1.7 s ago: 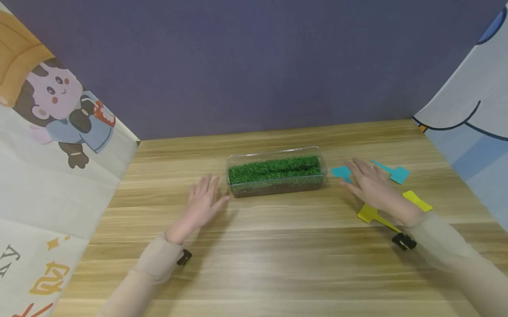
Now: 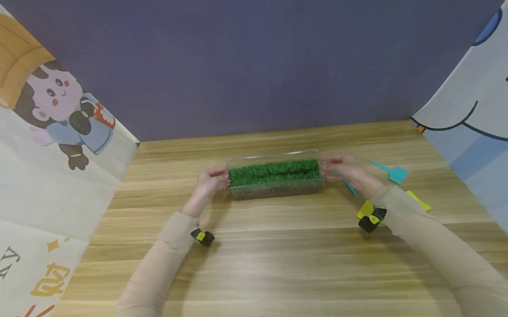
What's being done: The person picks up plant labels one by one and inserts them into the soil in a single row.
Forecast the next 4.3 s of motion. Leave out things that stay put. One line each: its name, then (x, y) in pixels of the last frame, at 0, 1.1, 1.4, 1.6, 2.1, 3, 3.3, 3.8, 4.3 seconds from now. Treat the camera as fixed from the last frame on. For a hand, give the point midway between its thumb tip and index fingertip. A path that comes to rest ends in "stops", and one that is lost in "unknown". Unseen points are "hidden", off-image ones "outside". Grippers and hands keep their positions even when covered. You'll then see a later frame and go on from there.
clear planter with artificial grass: (275, 175) (273, 187) stops
left hand: (227, 173) (224, 187) stops
right hand: (326, 162) (327, 177) (327, 176) (328, 176) (328, 176) (335, 164) (336, 155) (341, 153) (341, 157)

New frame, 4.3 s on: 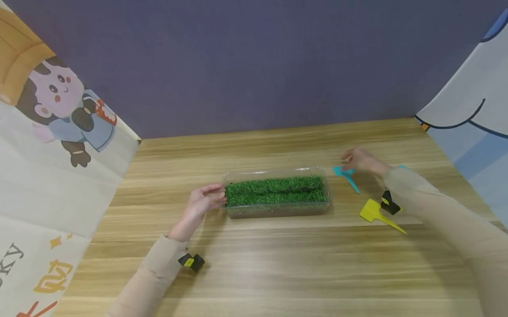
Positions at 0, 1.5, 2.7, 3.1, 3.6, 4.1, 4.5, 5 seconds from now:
teal plant label: (345, 173) hidden (336, 150) (329, 143) (304, 153) (282, 160) (268, 166) (252, 172)

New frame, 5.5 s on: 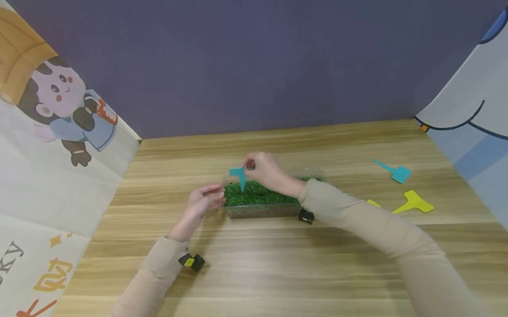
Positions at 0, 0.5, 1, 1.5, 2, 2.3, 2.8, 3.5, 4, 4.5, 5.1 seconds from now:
teal plant label: (241, 175) (237, 179) (237, 180) (235, 184) stops
right hand: (246, 172) (241, 177) (240, 178) (238, 181) (239, 183) (239, 184) (237, 185) (237, 183) (247, 181) (270, 172) (302, 160)

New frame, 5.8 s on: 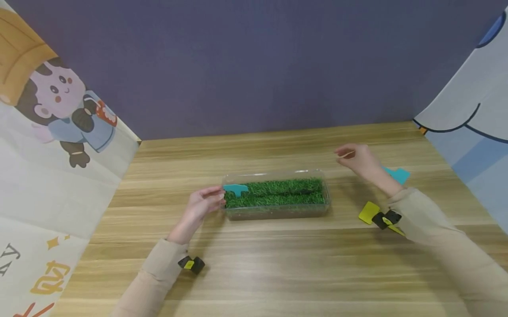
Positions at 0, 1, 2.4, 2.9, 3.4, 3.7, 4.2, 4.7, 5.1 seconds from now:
teal plant label: (398, 175) (398, 175) (397, 180) (396, 179) (394, 178) (393, 177) (390, 172) (382, 164) (372, 161)
right hand: (338, 156) (380, 163) (404, 175) unknown

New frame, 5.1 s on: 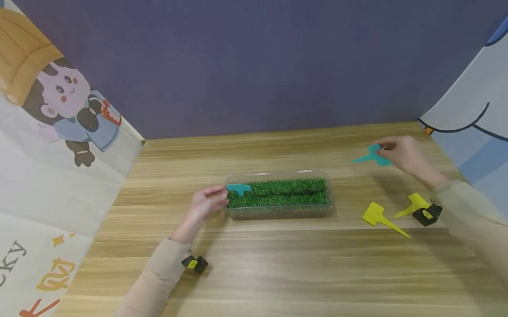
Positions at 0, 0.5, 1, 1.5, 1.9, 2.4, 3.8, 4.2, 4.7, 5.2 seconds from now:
teal plant label: (376, 156) (363, 153) (351, 152) (331, 154) (313, 158) (292, 167) (268, 184) (266, 186) (265, 189) (263, 190)
right hand: (380, 146) (368, 145) (354, 144) (333, 147) (313, 152) (291, 161) (263, 180) (260, 183) (259, 186) (258, 188)

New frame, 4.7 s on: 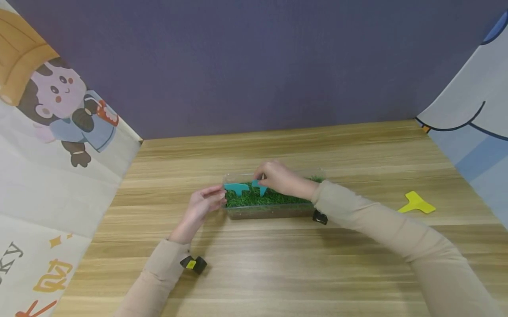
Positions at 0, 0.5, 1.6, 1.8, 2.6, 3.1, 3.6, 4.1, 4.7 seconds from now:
right hand: (256, 184) (255, 186) (251, 191) (250, 192) (256, 187) (274, 180) (291, 178) (309, 176) (336, 180)

